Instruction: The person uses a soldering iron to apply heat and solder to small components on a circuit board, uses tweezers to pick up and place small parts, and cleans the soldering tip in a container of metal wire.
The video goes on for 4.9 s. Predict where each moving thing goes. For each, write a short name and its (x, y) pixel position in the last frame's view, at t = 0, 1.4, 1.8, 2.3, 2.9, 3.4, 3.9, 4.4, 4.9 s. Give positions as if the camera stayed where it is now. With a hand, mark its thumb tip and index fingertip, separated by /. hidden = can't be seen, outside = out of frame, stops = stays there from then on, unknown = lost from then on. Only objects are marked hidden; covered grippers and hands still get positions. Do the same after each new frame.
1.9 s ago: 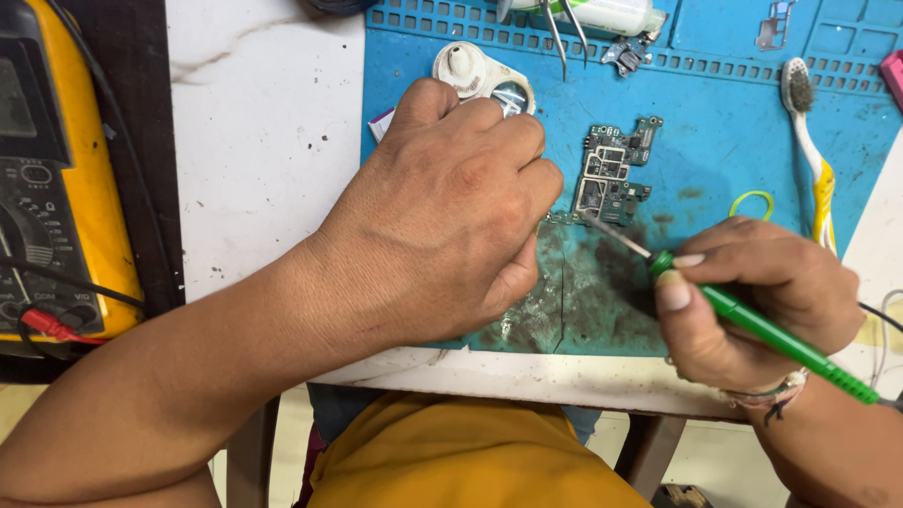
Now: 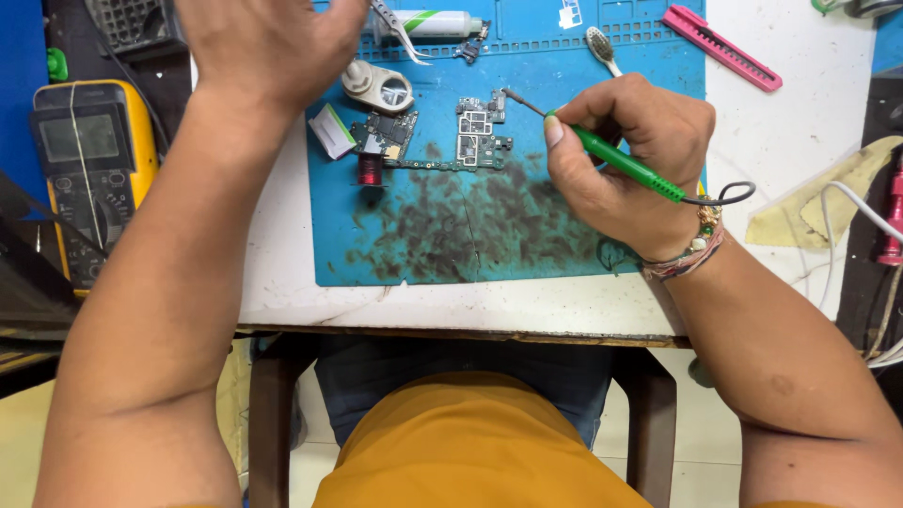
green soldering iron: (614, 158) (608, 167) (606, 173) (634, 166) (631, 159) (618, 169) (572, 210) (536, 191) (563, 178)
small black spool of red wire: (371, 171) (371, 171) (371, 171) (371, 171) (371, 171) (380, 179) (388, 186) (404, 201) (396, 194)
right hand: (555, 117)/(577, 129) (547, 127)/(567, 134) (549, 134)/(564, 138) (574, 127)/(591, 128) (580, 129)/(597, 122) (561, 130)/(581, 132) (508, 200)/(506, 165) (486, 214)/(485, 152) (517, 178)/(522, 134)

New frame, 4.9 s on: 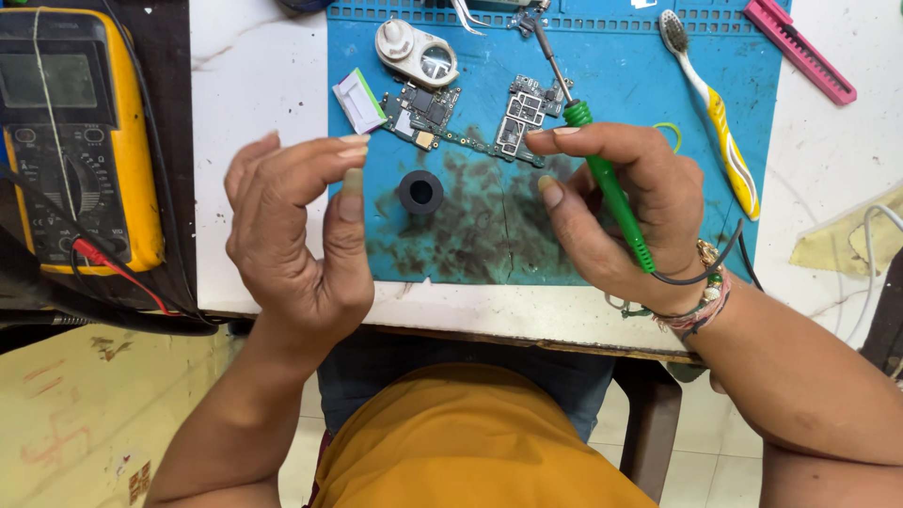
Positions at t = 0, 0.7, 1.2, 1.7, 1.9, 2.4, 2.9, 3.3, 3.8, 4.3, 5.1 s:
green soldering iron: (610, 188) (590, 195) (638, 186) (649, 184) (645, 189) (637, 194) (644, 190) (651, 185) (585, 156) (648, 173) (666, 273)
circuit board with metal shield frames and long narrow arm: (522, 120) (522, 120) (522, 120) (522, 120) (522, 120) (522, 120) (522, 120) (522, 120) (522, 147) (540, 162) (534, 138)
small black spool of red wire: (420, 193) (470, 237) (478, 245) (454, 245) (422, 235) hidden hidden hidden hidden hidden hidden
left hand: (357, 179)/(354, 166) (470, 256)/(460, 203) (472, 264)/(477, 218) (457, 260)/(454, 214) (427, 253)/(433, 205) (526, 221)/(511, 178) (516, 229)/(522, 206) (503, 244)/(505, 228) (475, 233)/(480, 217) (484, 237)/(487, 223) (485, 228)/(490, 204)
right hand: (554, 178)/(571, 134) (531, 211)/(537, 161) (556, 192)/(583, 167) (563, 189)/(597, 163) (559, 191)/(594, 167) (558, 196)/(594, 173) (559, 199)/(597, 172) (566, 187)/(602, 162) (526, 185)/(550, 114) (597, 175)/(596, 119) (620, 253)/(630, 245)

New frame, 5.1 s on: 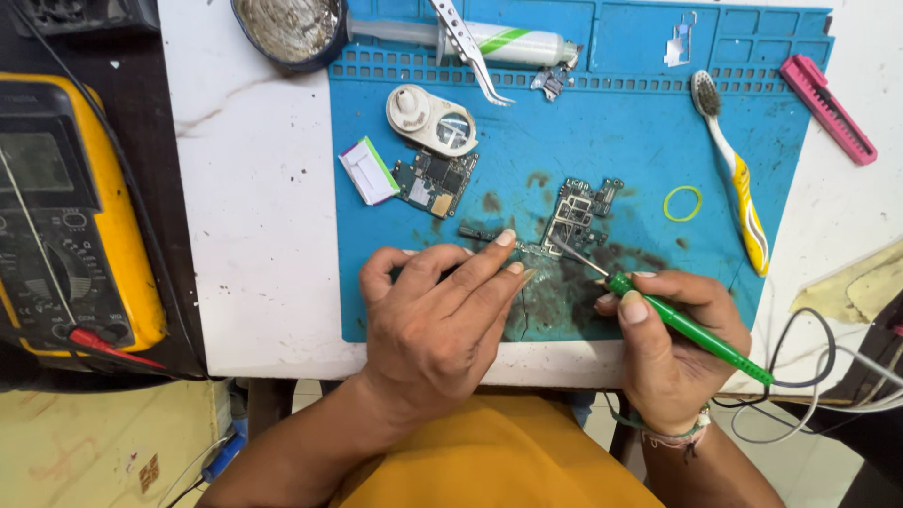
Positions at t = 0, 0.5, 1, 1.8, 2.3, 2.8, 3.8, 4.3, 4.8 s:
green soldering iron: (684, 326) (687, 339) (668, 351) (651, 355) stops
left hand: (508, 291)/(514, 267) (499, 295)/(518, 270) (493, 295)/(515, 267) stops
right hand: (639, 300)/(648, 289) (640, 305)/(648, 298) (615, 313)/(632, 309) (593, 311)/(611, 307) (596, 313)/(614, 309) (596, 314)/(614, 309) (594, 312)/(612, 308) (603, 312)/(618, 309) (603, 311)/(616, 308)

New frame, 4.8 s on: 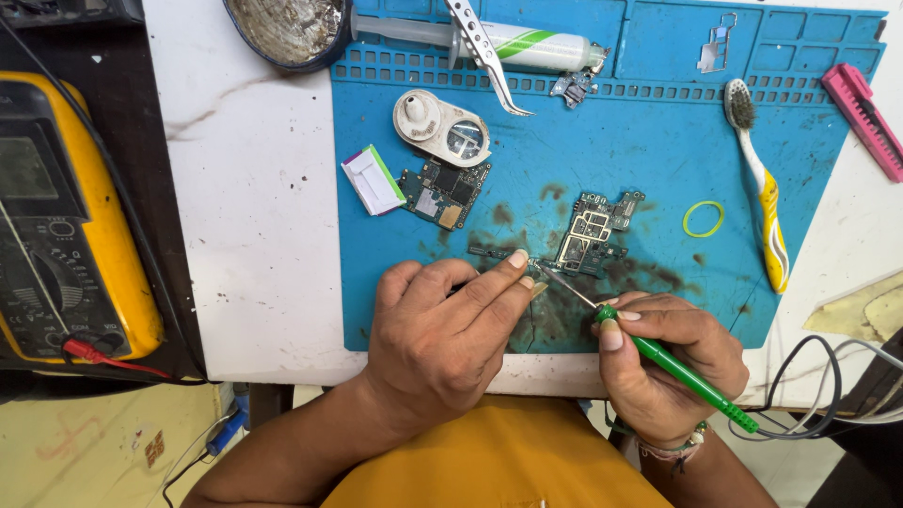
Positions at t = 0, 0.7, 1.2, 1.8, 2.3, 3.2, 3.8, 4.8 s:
left hand: (500, 308)/(526, 275) (503, 307)/(526, 274) (505, 306)/(528, 277) (509, 302)/(527, 277) stops

